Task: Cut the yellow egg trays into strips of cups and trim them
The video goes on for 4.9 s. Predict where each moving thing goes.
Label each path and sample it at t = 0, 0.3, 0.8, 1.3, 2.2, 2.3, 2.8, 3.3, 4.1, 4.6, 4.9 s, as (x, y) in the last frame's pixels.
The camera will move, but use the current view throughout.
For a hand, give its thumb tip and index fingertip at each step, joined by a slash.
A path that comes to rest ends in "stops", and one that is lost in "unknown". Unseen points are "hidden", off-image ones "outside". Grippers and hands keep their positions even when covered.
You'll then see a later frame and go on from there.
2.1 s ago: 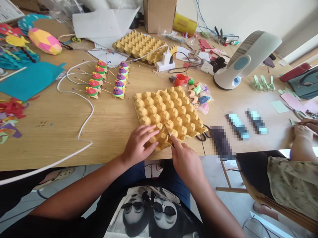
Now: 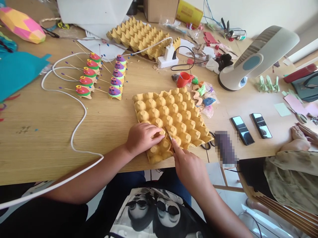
red-handled knife: (172, 143) (172, 144) (203, 156) (208, 153) (180, 147) (179, 143) (168, 139) (168, 139) (172, 139) (176, 143) (175, 150)
right hand: (180, 158)/(174, 142) (177, 159)/(173, 144) (205, 163)/(202, 153) (209, 160)/(205, 151) (184, 157)/(181, 144) (182, 153)/(181, 140) (205, 159)/(206, 151) (209, 165)/(213, 155) (177, 152)/(173, 139) (184, 159)/(179, 142) (183, 170)/(180, 152)

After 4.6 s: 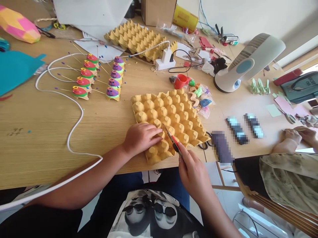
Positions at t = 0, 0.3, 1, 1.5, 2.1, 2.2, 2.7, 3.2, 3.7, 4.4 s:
yellow egg tray: (169, 124) (168, 123) (166, 123) (166, 129) (163, 129) stops
red-handled knife: (175, 143) (173, 150) (168, 146) (163, 150) (159, 147) (158, 146) (159, 149) (159, 151) (158, 148) (158, 146)
left hand: (163, 137)/(160, 131) (159, 134)/(159, 130) (159, 132)/(158, 128) (155, 135)/(154, 133) (154, 135)/(151, 135) (153, 134)/(150, 135) (153, 133)/(150, 135) stops
right hand: (182, 159)/(177, 141) (182, 169)/(178, 151) (173, 159)/(168, 143) (167, 170)/(163, 151) (162, 166)/(159, 147) (162, 166)/(158, 147) (164, 170)/(160, 149) (164, 173)/(161, 150) (162, 171)/(160, 149) (164, 173)/(161, 149)

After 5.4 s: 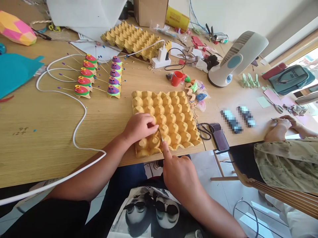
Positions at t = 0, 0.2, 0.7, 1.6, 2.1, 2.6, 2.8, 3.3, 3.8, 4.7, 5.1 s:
right hand: (168, 163)/(164, 142) (169, 163)/(164, 141) (168, 162)/(164, 139) (168, 161)/(164, 139) (168, 161)/(164, 139) (168, 160)/(164, 138) (168, 162)/(164, 140) (169, 166)/(164, 142) (168, 164)/(165, 143) (169, 170)/(165, 147) (169, 164)/(167, 143)

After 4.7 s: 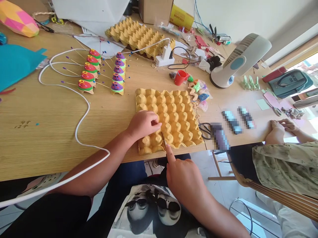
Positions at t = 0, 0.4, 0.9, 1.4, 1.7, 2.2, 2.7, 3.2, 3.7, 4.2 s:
red-handled knife: (166, 145) (167, 145) (167, 144) (165, 138) (165, 140) (164, 137) (165, 140) (166, 143) (167, 144) (166, 141)
right hand: (172, 167)/(168, 145) (172, 162)/(170, 141) (171, 161)/(168, 141) (170, 157)/(167, 138) stops

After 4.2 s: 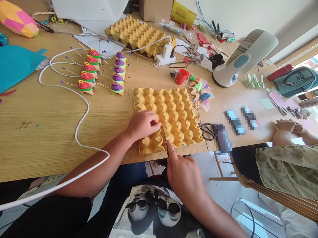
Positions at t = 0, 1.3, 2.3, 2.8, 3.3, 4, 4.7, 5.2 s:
red-handled knife: (166, 142) (164, 136) (163, 136) (166, 141) (165, 141) (167, 145) (164, 138) (164, 135)
right hand: (171, 160)/(169, 140) (171, 156)/(167, 137) (172, 159)/(167, 138) (172, 162)/(167, 140) (174, 163)/(168, 142) (174, 166)/(169, 145) (170, 156)/(167, 139) (172, 157)/(167, 137)

